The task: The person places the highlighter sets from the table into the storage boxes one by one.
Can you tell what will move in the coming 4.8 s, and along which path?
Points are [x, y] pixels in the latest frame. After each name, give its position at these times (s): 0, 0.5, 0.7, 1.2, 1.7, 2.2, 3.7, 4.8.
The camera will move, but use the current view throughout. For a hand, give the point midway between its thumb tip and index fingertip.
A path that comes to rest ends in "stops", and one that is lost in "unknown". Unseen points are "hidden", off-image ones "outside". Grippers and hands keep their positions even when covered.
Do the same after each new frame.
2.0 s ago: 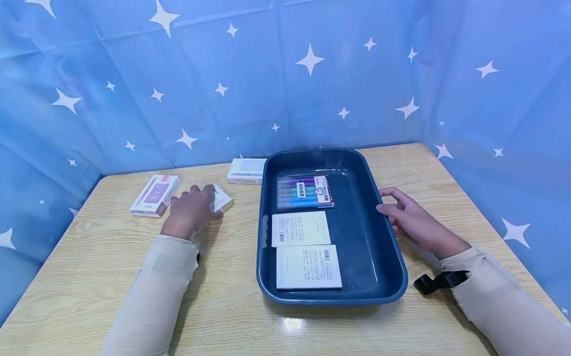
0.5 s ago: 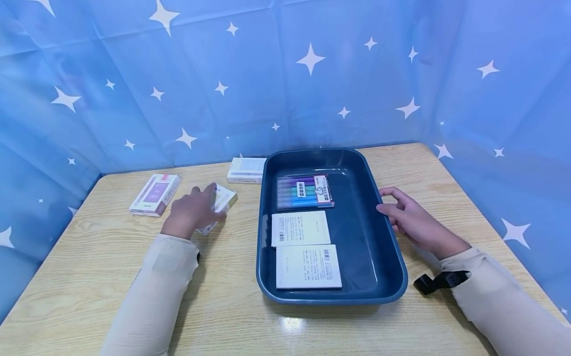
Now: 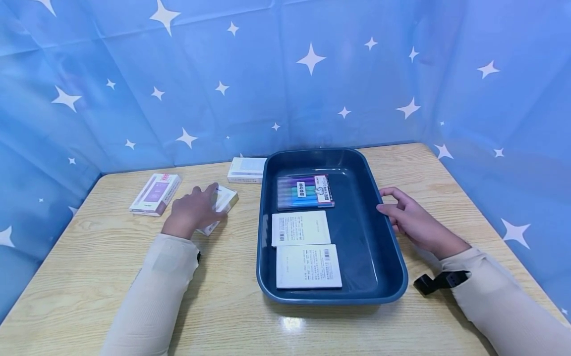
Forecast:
white and yellow highlighter box: [215, 209] [216, 207] [217, 206] [219, 205] [221, 202] [222, 201] [233, 199] [244, 202]
left hand: [227, 199] [229, 198] [229, 197] [231, 195] [232, 192] [233, 191] [244, 189] [258, 192]

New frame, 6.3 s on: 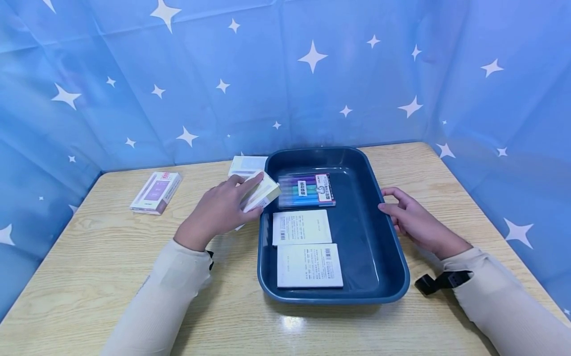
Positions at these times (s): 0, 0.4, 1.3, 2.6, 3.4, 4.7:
white and yellow highlighter box: [252, 199] [254, 198] [260, 200] [272, 207] [280, 216] [290, 226]
left hand: [270, 191] [272, 192] [278, 196] [288, 209] [298, 219] [309, 232]

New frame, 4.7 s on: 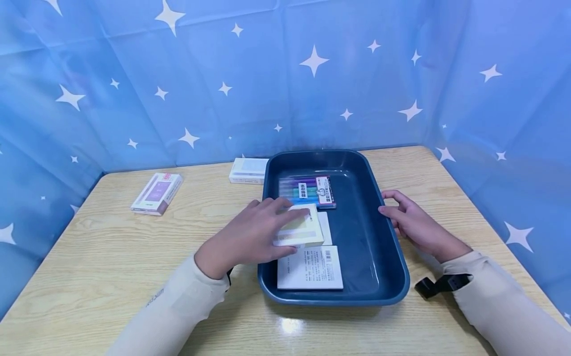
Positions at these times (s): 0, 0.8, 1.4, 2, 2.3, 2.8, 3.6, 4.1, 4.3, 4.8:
white and yellow highlighter box: [291, 226] [301, 233] [307, 241] [309, 251] [311, 254] [309, 256] stops
left hand: [309, 233] [320, 241] [327, 249] [330, 258] [331, 261] [331, 263] [331, 264] [331, 265] stops

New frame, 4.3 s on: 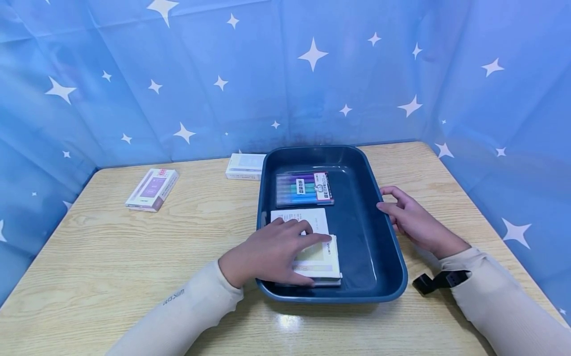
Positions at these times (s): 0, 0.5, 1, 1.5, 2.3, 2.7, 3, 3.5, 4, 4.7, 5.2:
left hand: [331, 262] [333, 259] [332, 255] [331, 250] [322, 240] [319, 236] [315, 230] [310, 224] [307, 218] [304, 215] [303, 215]

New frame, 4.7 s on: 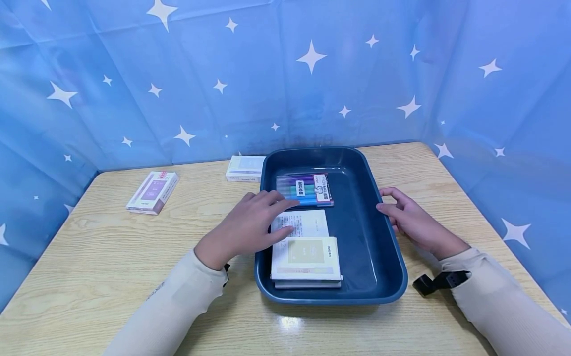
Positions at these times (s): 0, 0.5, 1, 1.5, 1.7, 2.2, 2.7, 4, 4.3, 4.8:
left hand: [303, 217] [302, 217] [298, 214] [293, 210] [291, 207] [289, 204] [285, 201] [247, 180] [235, 183] [209, 183]

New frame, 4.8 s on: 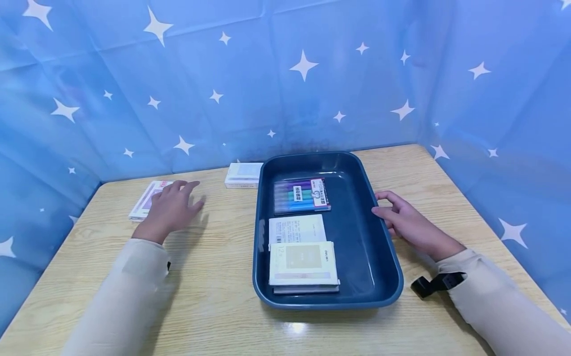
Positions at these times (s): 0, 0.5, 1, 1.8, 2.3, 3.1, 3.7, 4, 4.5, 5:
white and purple highlighter box: [153, 200] [153, 200] [153, 200] [157, 200] [159, 200] [168, 204] [175, 207] stops
left hand: [208, 190] [192, 193] [178, 191] [172, 195] [173, 196] [181, 200] [188, 202] [190, 202] [189, 202] [189, 196]

